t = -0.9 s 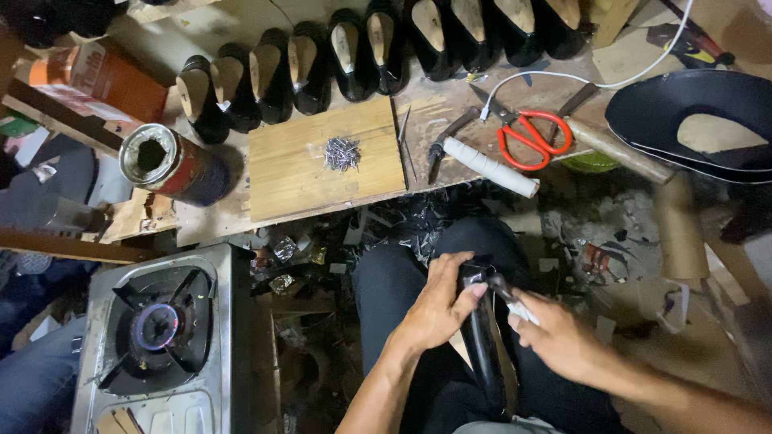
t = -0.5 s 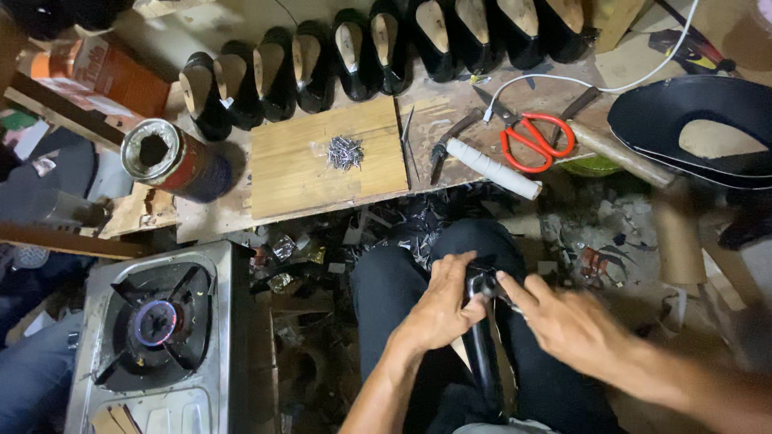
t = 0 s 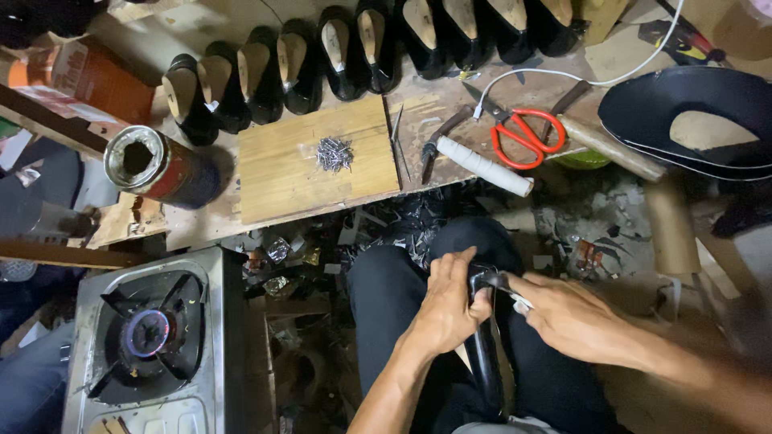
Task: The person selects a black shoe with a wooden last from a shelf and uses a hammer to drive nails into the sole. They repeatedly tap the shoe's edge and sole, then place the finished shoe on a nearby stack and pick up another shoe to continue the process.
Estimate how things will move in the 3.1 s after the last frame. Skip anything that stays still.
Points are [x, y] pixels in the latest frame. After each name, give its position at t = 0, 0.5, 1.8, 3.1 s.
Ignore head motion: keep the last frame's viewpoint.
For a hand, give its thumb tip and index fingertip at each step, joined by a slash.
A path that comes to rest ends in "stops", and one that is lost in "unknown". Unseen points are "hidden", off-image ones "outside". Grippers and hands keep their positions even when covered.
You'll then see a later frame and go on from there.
hammer with white-wrapped handle: [516, 297] [505, 308] [500, 312] [530, 321]
left hand: [481, 295]/[469, 248] [469, 285]/[465, 248] [471, 279]/[470, 254] [439, 261]/[458, 267]
right hand: [528, 316]/[496, 271] [505, 321]/[493, 277] [502, 323]/[493, 270] [521, 332]/[510, 305]

